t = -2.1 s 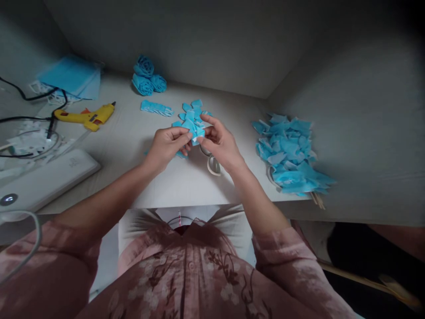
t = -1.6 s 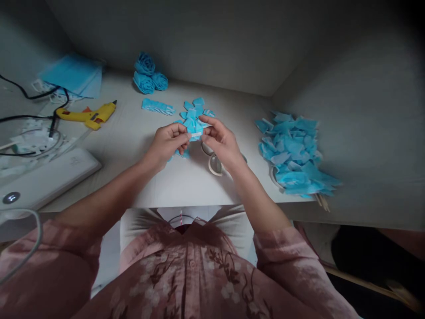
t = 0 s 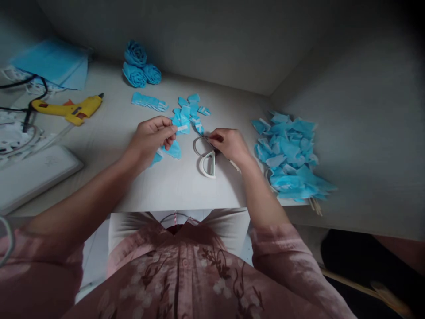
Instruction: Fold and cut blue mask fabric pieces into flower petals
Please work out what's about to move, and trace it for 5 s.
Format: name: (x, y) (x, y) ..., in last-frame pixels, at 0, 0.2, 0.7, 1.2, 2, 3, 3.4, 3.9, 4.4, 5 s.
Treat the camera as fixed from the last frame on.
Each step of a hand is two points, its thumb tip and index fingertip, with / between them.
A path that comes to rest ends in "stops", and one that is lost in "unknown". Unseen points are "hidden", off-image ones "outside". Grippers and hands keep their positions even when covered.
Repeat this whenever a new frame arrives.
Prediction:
folded blue and white mask petal: (181, 124) (184, 127) (188, 133) (190, 143) (189, 144) (188, 140) (185, 140) (184, 142) (187, 138) (190, 140)
left hand: (179, 129)/(173, 131) (179, 132)/(175, 133) (187, 137)/(178, 137) (191, 146)/(184, 146) (193, 143)/(185, 145) (196, 144)/(185, 141) (191, 147)/(184, 140) (192, 149)/(185, 142) (194, 144)/(185, 137) (195, 144)/(188, 135)
right hand: (210, 141)/(208, 142) (211, 139)/(209, 141) (215, 136)/(214, 136) (202, 137)/(199, 138) (199, 141)/(195, 142) (196, 142)/(191, 143) (192, 143)/(190, 144) (191, 144)/(187, 145) (204, 132)/(200, 119) (192, 142)/(188, 119)

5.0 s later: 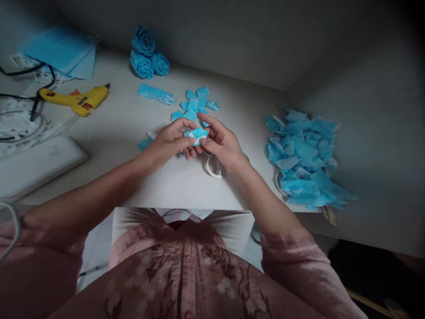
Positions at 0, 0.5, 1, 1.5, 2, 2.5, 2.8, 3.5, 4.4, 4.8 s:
left hand: (202, 141)/(195, 131) (196, 135)/(190, 136) (197, 135)/(192, 133) (195, 140)/(189, 138) (196, 140)/(191, 140) (194, 138)/(190, 138) (193, 138)/(188, 139) (198, 144)/(188, 145) (196, 136)/(188, 138) (197, 135)/(191, 135)
right hand: (199, 138)/(196, 114) (204, 133)/(199, 113) (201, 135)/(198, 114) (200, 135)/(197, 114) (195, 139)/(194, 115) (197, 137)/(195, 116) (200, 136)/(195, 119) (203, 130)/(197, 116) (215, 119)/(206, 116) (199, 133)/(205, 140)

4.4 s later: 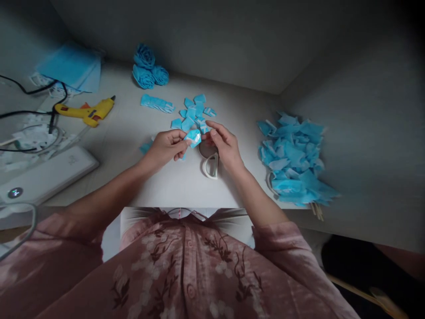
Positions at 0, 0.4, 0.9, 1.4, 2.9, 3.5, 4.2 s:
folded blue and white mask petal: (193, 138) (195, 138) (192, 135) (196, 141) (191, 153) (194, 143) (192, 142)
left hand: (193, 144)/(187, 146) (194, 143)/(189, 142) (187, 141)/(184, 139) (192, 144)/(188, 143) (187, 146)/(186, 148) (191, 141)/(190, 136) (190, 148)/(184, 149)
right hand: (209, 129)/(203, 124) (196, 142)/(201, 146) (201, 136)/(198, 138) (195, 146)/(191, 133) (190, 152)/(186, 131) (193, 147)/(191, 129) (203, 139)/(198, 137)

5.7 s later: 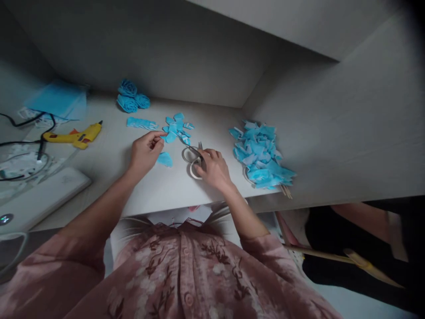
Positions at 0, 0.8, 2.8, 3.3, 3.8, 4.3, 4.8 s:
white-handled scissors: (199, 161) (217, 160) (228, 156) stops
thin pointed tool: (161, 136) (143, 127) (147, 131) (153, 137) (159, 143) (154, 139) (154, 138)
small folded blue petal: (185, 139) (185, 139) (185, 139) (183, 133) (182, 127) (187, 130) (186, 145)
left hand: (162, 142)/(167, 135) (148, 127)/(148, 128) (142, 126)/(151, 132) (179, 154)/(182, 153) (166, 137)/(170, 140) (160, 134)/(165, 137) (160, 133)/(164, 138)
right hand: (197, 164)/(198, 149) (211, 159)/(207, 149) (196, 132)/(193, 126) (189, 136)/(187, 125) (187, 127)/(186, 118) (194, 130)/(191, 123) (188, 131)/(186, 126)

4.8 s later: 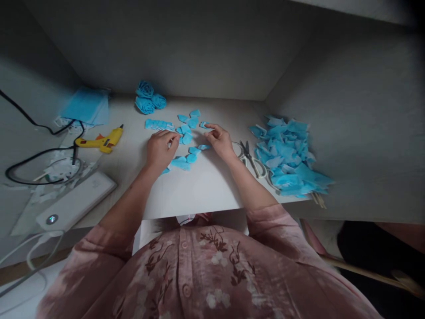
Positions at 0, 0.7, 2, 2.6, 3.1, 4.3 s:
blue mask fabric piece: (181, 163) (181, 163) (181, 163) (184, 153) (191, 147) (198, 136)
left hand: (177, 138)/(181, 141) (173, 135)/(177, 139) (171, 130)/(177, 135) (172, 130)/(178, 135) (183, 149)/(185, 130) (194, 146)/(194, 147)
right hand: (205, 133)/(202, 127) (188, 162)/(184, 158) (187, 148)/(184, 144) (191, 148)/(187, 134) (195, 142)/(191, 127) (199, 130)/(198, 116)

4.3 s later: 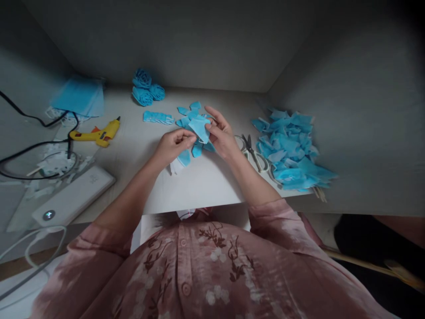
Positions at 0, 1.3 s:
blue mask fabric piece: (200, 128) (209, 119)
left hand: (196, 139)/(195, 141) (182, 129)/(183, 140)
right hand: (201, 122)/(200, 107) (213, 116)/(213, 103)

